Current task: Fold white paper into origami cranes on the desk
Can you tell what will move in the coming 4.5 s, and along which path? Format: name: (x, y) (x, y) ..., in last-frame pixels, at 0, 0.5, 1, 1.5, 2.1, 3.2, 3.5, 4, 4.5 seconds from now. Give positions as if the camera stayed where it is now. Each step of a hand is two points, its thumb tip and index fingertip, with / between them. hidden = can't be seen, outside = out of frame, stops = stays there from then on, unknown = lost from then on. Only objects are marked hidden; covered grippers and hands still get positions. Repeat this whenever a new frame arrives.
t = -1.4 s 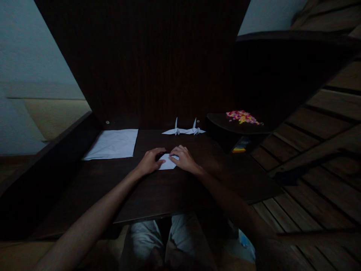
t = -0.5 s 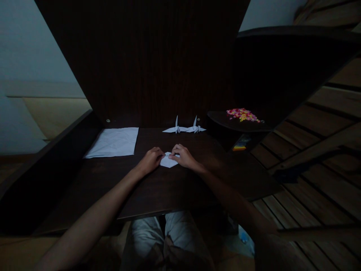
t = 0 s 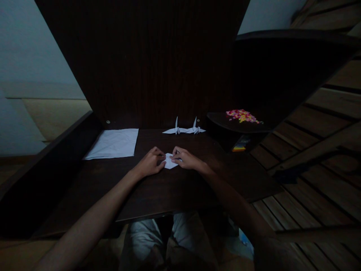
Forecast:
partly folded white paper crane: (169, 161) (171, 161) (170, 162) (170, 161) (171, 161) (171, 160) (171, 161) (170, 159) (168, 149)
left hand: (166, 163)/(168, 161) (169, 169)/(170, 163) (167, 164)/(169, 163) (160, 164)/(171, 165) (166, 170)/(171, 163) (166, 165)/(170, 163) (168, 164)/(171, 162) (164, 166)/(170, 156) (164, 152)/(163, 151)
right hand: (172, 161)/(171, 162) (173, 170)/(170, 162) (172, 163)/(170, 161) (174, 164)/(171, 160) (175, 166)/(171, 159) (174, 164)/(171, 159) (178, 163)/(171, 159) (176, 156)/(171, 156) (181, 144)/(182, 133)

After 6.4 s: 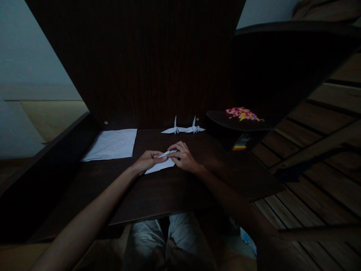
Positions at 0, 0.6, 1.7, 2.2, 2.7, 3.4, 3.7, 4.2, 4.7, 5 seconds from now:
partly folded white paper crane: (164, 162) (164, 150) (173, 157) (173, 159) (172, 164) (172, 165) (173, 165) (171, 163) (166, 154) (167, 156)
left hand: (169, 159)/(169, 158) (163, 149)/(163, 147) (172, 159)/(172, 161) (173, 161)/(173, 163) (173, 162)/(171, 166) (175, 165)/(169, 168) (175, 166)/(168, 169) (174, 164)/(170, 165) (169, 154)/(166, 155) (169, 155)/(167, 154)
right hand: (171, 156)/(167, 158) (171, 151)/(175, 147) (170, 150)/(172, 151) (171, 150)/(172, 151) (169, 152)/(172, 153) (169, 153)/(173, 154) (170, 153)/(172, 153) (172, 148)/(171, 147) (169, 152)/(172, 147) (169, 154)/(172, 146)

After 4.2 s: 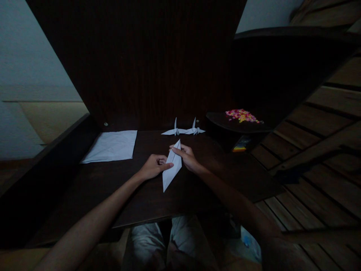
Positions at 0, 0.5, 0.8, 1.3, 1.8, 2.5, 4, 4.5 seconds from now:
partly folded white paper crane: (172, 165) (167, 155) (167, 158) (168, 158) (165, 155) stops
left hand: (175, 166)/(170, 167) (169, 156)/(166, 157) (170, 157)/(167, 156) (170, 158)/(170, 156) (167, 155)/(166, 153) (168, 156)/(167, 154) (170, 158)/(168, 156) (168, 154)/(169, 155)
right hand: (172, 149)/(172, 148) (169, 154)/(173, 148) (169, 156)/(172, 148) (168, 156)/(172, 152) (173, 151)/(170, 149) (172, 153)/(171, 150) (167, 158)/(174, 165) (169, 153)/(175, 162)

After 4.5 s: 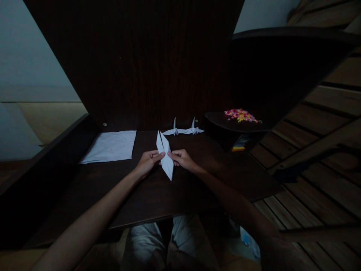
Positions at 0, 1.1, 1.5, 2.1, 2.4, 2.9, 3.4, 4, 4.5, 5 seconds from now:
partly folded white paper crane: (165, 155) (167, 156) (167, 155) (166, 162) stops
left hand: (166, 154)/(168, 155) (167, 155)/(165, 157) (166, 154)/(159, 150) (164, 159)/(164, 159) (163, 161)/(165, 160) (162, 161)/(168, 162) (166, 166)/(169, 166) (165, 166)/(167, 166) (164, 164)/(166, 165) (164, 164)/(164, 163)
right hand: (168, 153)/(174, 162) (169, 154)/(171, 152) (170, 153)/(173, 148) (169, 160)/(167, 160) (169, 161)/(166, 162) (167, 164)/(167, 164) (169, 166)/(165, 165) (168, 162)/(166, 162) (167, 162)/(166, 160) (167, 163)/(166, 164)

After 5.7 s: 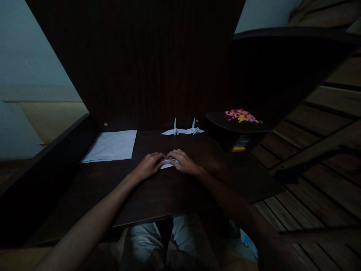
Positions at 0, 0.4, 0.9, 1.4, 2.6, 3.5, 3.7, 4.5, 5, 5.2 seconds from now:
partly folded white paper crane: (168, 163) (168, 161) (165, 152) (166, 154) (168, 158) (166, 155) (167, 154) (168, 161) (169, 169) (169, 167)
left hand: (166, 163)/(167, 161) (165, 162)/(165, 163) (165, 156)/(163, 156) (166, 159)/(164, 155) (167, 154)/(165, 162) (168, 157)/(164, 158) (167, 156)/(160, 152) (170, 158)/(168, 159) (172, 166)/(173, 166) (173, 166)/(174, 167)
right hand: (167, 162)/(166, 160) (172, 158)/(169, 155) (170, 153)/(175, 143) (170, 152)/(174, 151) (166, 158)/(171, 159) (168, 153)/(171, 156) (170, 152)/(174, 149) (169, 152)/(173, 158) (170, 151)/(172, 156) (170, 150)/(172, 155)

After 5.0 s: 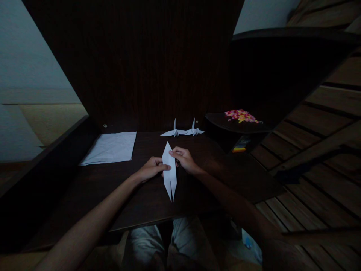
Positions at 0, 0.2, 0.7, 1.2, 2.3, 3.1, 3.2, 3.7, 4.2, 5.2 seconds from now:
partly folded white paper crane: (169, 170) (169, 168) (167, 176) (161, 155) (150, 149) (166, 163) (167, 163) (165, 160) (166, 160) (164, 156)
left hand: (172, 168)/(173, 168) (173, 168)/(174, 169) (173, 178)/(170, 179) (165, 153)/(164, 156) (155, 146)/(153, 148) (168, 157)/(170, 160) (168, 156)/(171, 159) (165, 153)/(166, 158) (165, 153)/(167, 157) (165, 156)/(164, 159)
right hand: (170, 153)/(172, 157) (170, 151)/(172, 156) (171, 151)/(172, 160) (165, 161)/(169, 165) (164, 163)/(168, 167) (169, 154)/(171, 161) (169, 154)/(171, 161) (167, 156)/(171, 162) (167, 155)/(170, 161) (166, 156)/(169, 158)

